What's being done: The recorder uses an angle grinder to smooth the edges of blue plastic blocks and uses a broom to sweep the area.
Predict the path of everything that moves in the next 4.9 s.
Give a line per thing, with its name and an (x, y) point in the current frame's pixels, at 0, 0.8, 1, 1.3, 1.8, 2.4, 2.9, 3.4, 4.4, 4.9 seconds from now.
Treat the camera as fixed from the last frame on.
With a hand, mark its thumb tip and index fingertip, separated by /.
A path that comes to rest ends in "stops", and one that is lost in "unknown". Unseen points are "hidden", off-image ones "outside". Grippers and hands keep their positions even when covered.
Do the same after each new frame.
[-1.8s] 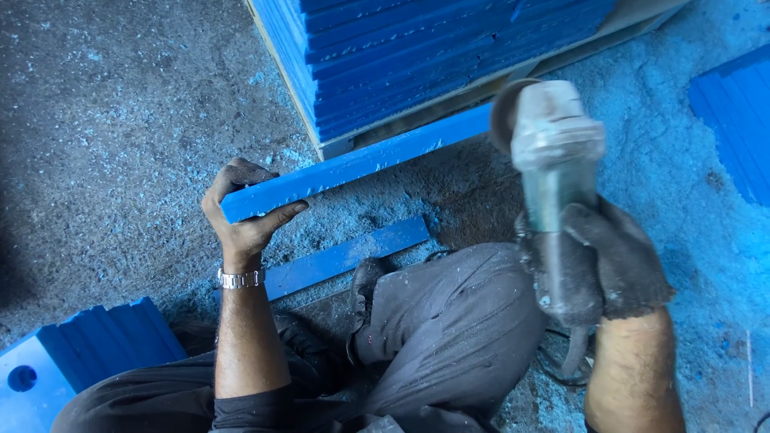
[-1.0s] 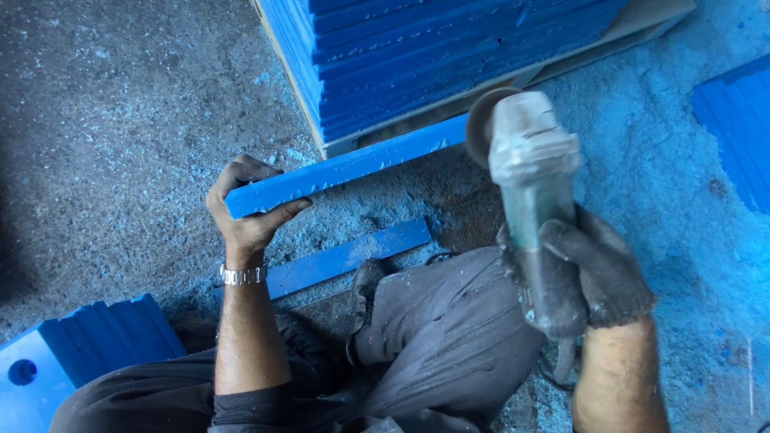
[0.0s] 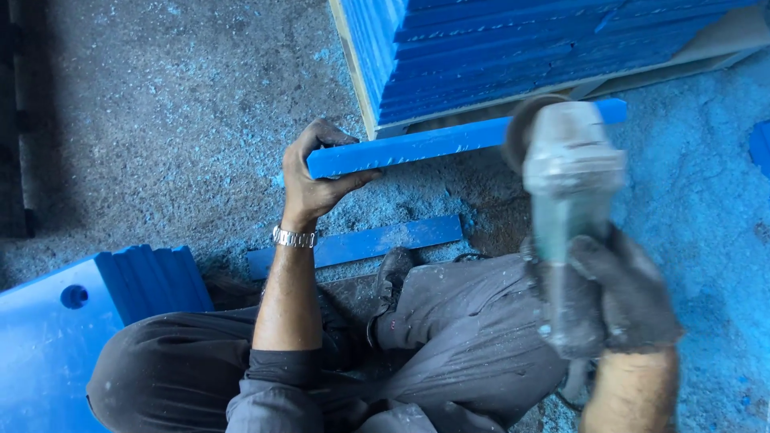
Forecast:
angle grinder: (571, 223) (475, 228) (563, 221) (467, 234) (445, 235) (429, 236) (475, 233) (563, 226) (681, 267) (704, 275)
blue plastic slab: (464, 138) (463, 136) (460, 138) (462, 134) (466, 138) (456, 137) (465, 140) (460, 148) (457, 136) (436, 142)
left hand: (377, 175)/(351, 147) (374, 172)/(348, 146) (377, 173)/(351, 147) (377, 175)/(351, 144) (377, 172)/(357, 142) (375, 170)/(351, 142) (383, 176)/(358, 145) (379, 180)/(355, 154) (602, 104)/(614, 86) unknown
right hand: (579, 250)/(558, 222) (480, 258)/(473, 223) (569, 244)/(556, 224) (479, 254)/(483, 205) (451, 257)/(454, 216) (434, 259)/(438, 228) (477, 258)/(469, 233) (588, 236)/(555, 231) (719, 284)/(667, 245) (732, 287)/(677, 266)

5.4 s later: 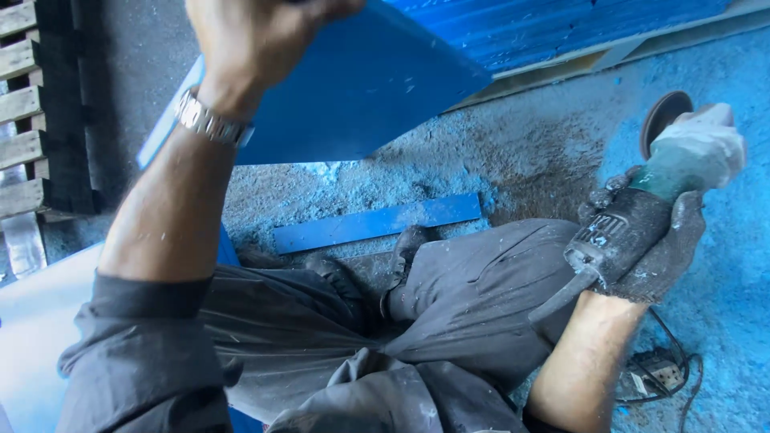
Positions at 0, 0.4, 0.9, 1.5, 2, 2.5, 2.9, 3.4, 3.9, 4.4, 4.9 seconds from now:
angle grinder: (656, 195) (681, 191) (647, 196) (573, 161) (573, 163) (517, 152) (512, 148) (545, 148) (379, 144) (386, 150) (414, 152)
blue plastic slab: (331, 84) (377, 55) (321, 108) (372, 111) (367, 113) (365, 114) (367, 111) (374, 112) (366, 108) (359, 113) (355, 113)
left hand: (337, 8)/outside (305, 10)/outside (168, 100)/(169, 105) (234, 92)/(241, 105) (232, 88)/(240, 99) (232, 91)/(240, 99) (232, 90)/(240, 98) (239, 94)/(247, 105) (239, 93)/(249, 104) (190, 106)/(252, 106) (192, 111)/(252, 106)
right hand: (692, 205)/(639, 185) (708, 214)/(648, 190) (679, 221)/(625, 193) (584, 183)/(564, 165) (578, 169)/(568, 157) (516, 159)/(515, 146) (515, 155)/(505, 146) (546, 153)/(542, 138) (371, 160)/(386, 145) (380, 155)/(389, 150) (407, 150)/(406, 145)

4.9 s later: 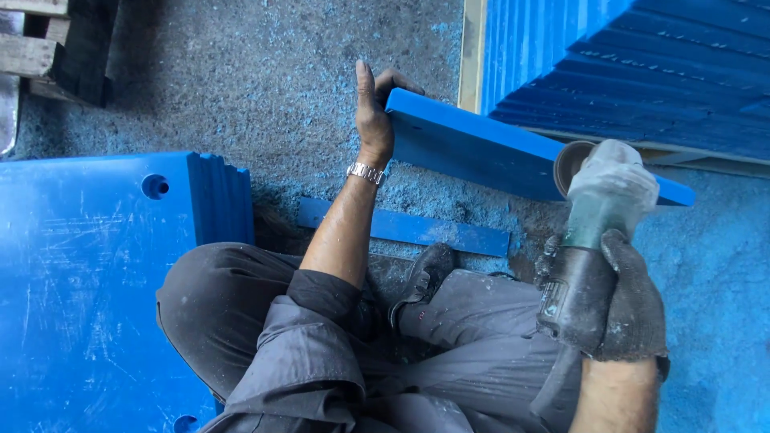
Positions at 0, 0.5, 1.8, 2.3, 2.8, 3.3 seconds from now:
angle grinder: (594, 238) (442, 179) (429, 183) (672, 263) (632, 255) (682, 289)
right hand: (602, 240)/(573, 220) (437, 186)/(442, 165) (434, 179)/(421, 187) (707, 263)/(668, 243) (647, 275)/(611, 242) (711, 298)/(671, 277)

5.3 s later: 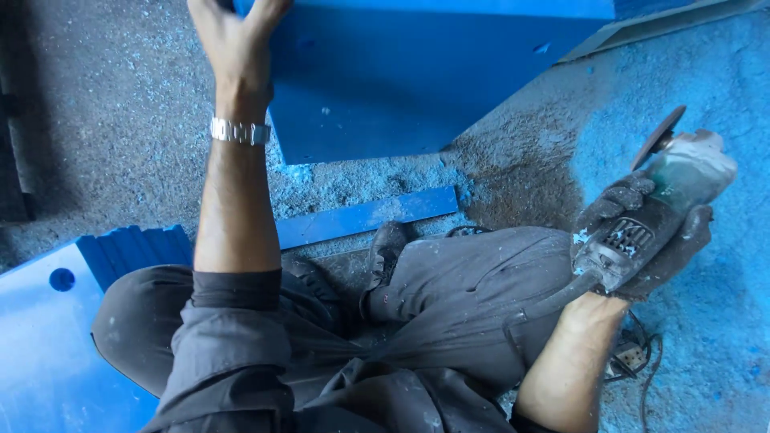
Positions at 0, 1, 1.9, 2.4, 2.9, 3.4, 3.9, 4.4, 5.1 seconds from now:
angle grinder: (656, 207) (657, 192) (655, 208) (657, 205) (595, 195) (586, 205) (444, 189) (589, 206) (441, 192)
blue plastic slab: (403, 70) (432, 95) (367, 99) (353, 88) (353, 109) (354, 122) (344, 119) (355, 119) (353, 125)
left hand: (284, 12)/outside outside (218, 41)/(196, 26) (484, 78)/(486, 14) (283, 98)/(190, 41) (268, 127)/(213, 93) (268, 129)/(214, 91) (277, 128)/(219, 90) (279, 134)/(237, 97)
right hand: (707, 215)/(655, 179) (702, 209)/(638, 183) (696, 223)/(630, 193) (696, 222)/(633, 196) (608, 209)/(579, 187) (598, 217)/(580, 201) (451, 209)/(445, 179) (604, 224)/(584, 202) (445, 204)/(439, 192)

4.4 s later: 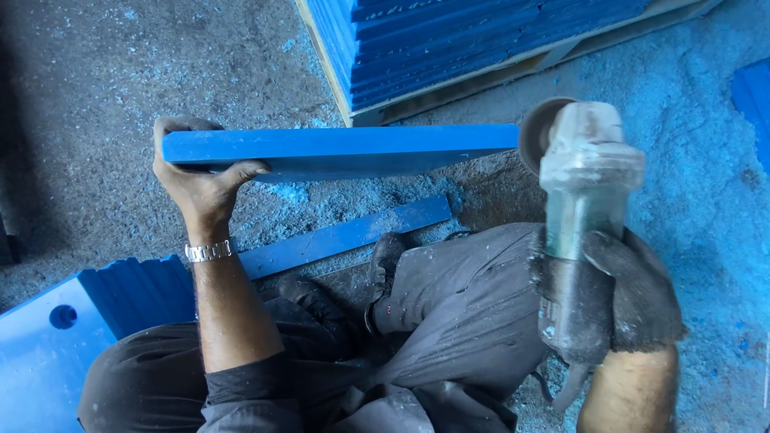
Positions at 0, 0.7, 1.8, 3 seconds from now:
angle grinder: (584, 226) (437, 224) (267, 234) (451, 233)
blue plastic slab: (344, 150) (343, 158) (366, 161) (355, 160)
left hand: (265, 167)/(203, 131) (268, 172)/(222, 137) (269, 171)/(225, 134) (276, 175)/(235, 141)
right hand: (599, 245)/(577, 220) (443, 240)/(435, 221) (238, 250)/(267, 212) (464, 224)/(443, 220)

